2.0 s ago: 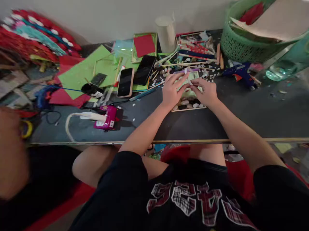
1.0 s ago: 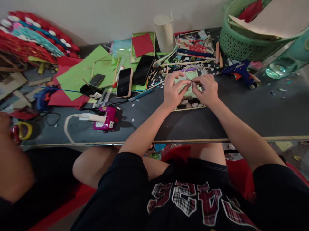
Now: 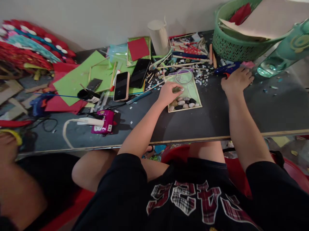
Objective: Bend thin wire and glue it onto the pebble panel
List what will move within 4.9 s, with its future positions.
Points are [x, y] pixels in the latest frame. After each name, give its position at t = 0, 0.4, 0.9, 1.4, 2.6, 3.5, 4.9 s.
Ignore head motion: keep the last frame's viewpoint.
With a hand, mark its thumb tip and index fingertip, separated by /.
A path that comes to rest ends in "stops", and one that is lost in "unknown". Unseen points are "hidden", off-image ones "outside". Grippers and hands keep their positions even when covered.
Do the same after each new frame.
blue hot glue gun: [232, 68] [239, 52] [212, 62] [207, 65] hidden [231, 74] [231, 74]
small red and white pebble: [182, 89] [180, 82] [181, 82] [182, 81] [183, 83] stops
left hand: [183, 91]/[182, 89] [183, 84]/[180, 83] [183, 83]/[181, 81] [183, 82]/[181, 80] [184, 84]/[181, 82] [186, 85]/[183, 83] [185, 85]/[181, 85]
right hand: [223, 75]/[235, 70] [226, 62]/[243, 51] [206, 72]/[213, 61] [202, 75]/[207, 66] unknown

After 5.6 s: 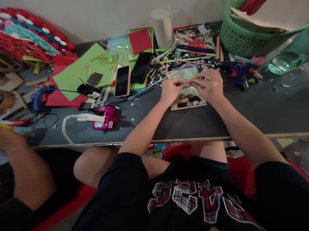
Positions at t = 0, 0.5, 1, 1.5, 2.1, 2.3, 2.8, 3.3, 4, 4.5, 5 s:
small red and white pebble: [190, 83] [193, 93] stops
left hand: [192, 84]/[186, 85] [184, 82]/[183, 84] [183, 83]/[182, 85] [183, 83]/[182, 85] [183, 83]/[182, 85] [184, 84]/[183, 86] [185, 84]/[184, 86] [185, 84]/[184, 86] [178, 77]/[179, 79] [167, 81]/[178, 81] [176, 93]/[176, 92]
right hand: [190, 82]/[188, 82] [192, 92]/[193, 90] [193, 93]/[194, 94] [192, 93]/[194, 93] [193, 93]/[191, 94] [194, 93]/[191, 94] [193, 91]/[190, 94] [193, 93]/[192, 94] [193, 88]/[191, 90] [200, 77]/[198, 77] [198, 78]/[195, 74]

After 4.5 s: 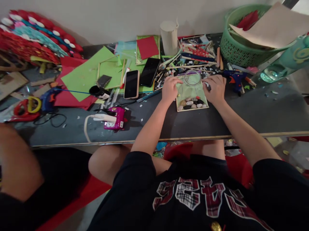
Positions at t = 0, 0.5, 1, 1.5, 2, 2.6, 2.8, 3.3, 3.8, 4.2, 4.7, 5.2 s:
thin white tape ring: [192, 78] [192, 78] [194, 80] [199, 73] [199, 73] [194, 82] stops
left hand: [172, 85]/[182, 85] [180, 97]/[180, 95] [167, 81]/[169, 78] [164, 77]/[165, 73] [168, 73]/[166, 73] [190, 87]/[188, 86] [189, 87]/[188, 86] [191, 87]/[189, 83] [190, 86]/[189, 83] [189, 85]/[187, 82] [189, 85]/[187, 81] [191, 88]/[190, 84]
right hand: [203, 83]/[200, 82] [200, 83]/[198, 79] [195, 85]/[195, 88] [200, 83]/[198, 81] [197, 84]/[195, 83] [193, 85]/[189, 83] [193, 85]/[189, 87] [211, 72]/[206, 69] [206, 75]/[203, 72] [192, 86]/[192, 75] [214, 71]/[209, 73] [193, 86]/[191, 83]

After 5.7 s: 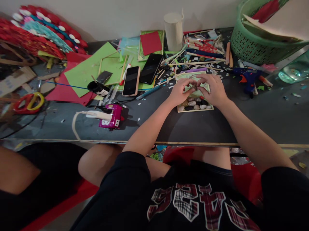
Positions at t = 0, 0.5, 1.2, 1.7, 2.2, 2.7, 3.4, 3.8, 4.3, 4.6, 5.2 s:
right hand: [196, 87]/[193, 77] [195, 90]/[193, 77] [194, 91]/[193, 78] [194, 90]/[194, 75] [195, 91]/[195, 77] [194, 91]/[195, 76] [198, 87]/[197, 88] [195, 89]/[195, 88] [197, 85]/[195, 83] [197, 85]/[196, 86] [198, 88]/[196, 89]

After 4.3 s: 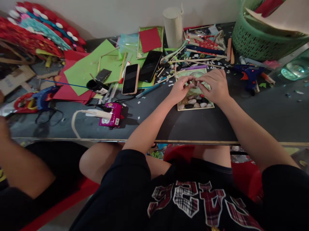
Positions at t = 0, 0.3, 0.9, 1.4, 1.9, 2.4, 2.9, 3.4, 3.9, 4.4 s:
small brown pebble: [194, 83] [194, 83] [196, 84] [192, 79] [191, 78] [189, 78] [188, 80] [187, 94] stops
left hand: [195, 83]/[196, 79] [196, 84]/[197, 81] [198, 86]/[198, 83] [193, 81]/[193, 77] [192, 80]/[192, 76] [190, 79]/[190, 77] [188, 80]/[189, 80] [187, 92]/[185, 94] [185, 93]/[187, 93] [181, 91]/[187, 90]
right hand: [197, 83]/[195, 81] [197, 83]/[196, 84] [198, 86]/[197, 86] [212, 72]/[213, 69] [221, 70]/[214, 72] [220, 70]/[214, 69] [217, 68]/[219, 72] [214, 75]/[213, 67] [204, 82]/[201, 83] [202, 86]/[199, 88]

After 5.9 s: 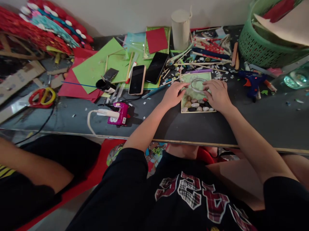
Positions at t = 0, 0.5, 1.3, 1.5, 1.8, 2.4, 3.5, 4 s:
thin white tape ring: [199, 85] [195, 87] [188, 85] [190, 87] [193, 91] [196, 88] [199, 90] [200, 83]
left hand: [184, 90]/[190, 84] [190, 92]/[193, 80] [190, 94]/[189, 73] [186, 88]/[189, 72] [192, 93]/[196, 85] [196, 92]/[197, 88] [194, 95]/[195, 91] [190, 90]/[191, 88]
right hand: [204, 91]/[202, 92] [199, 95]/[193, 87] [194, 97]/[188, 90] [193, 95]/[190, 94] [191, 97]/[193, 97] [198, 91]/[199, 97] [201, 93]/[199, 97] [202, 88]/[199, 91]

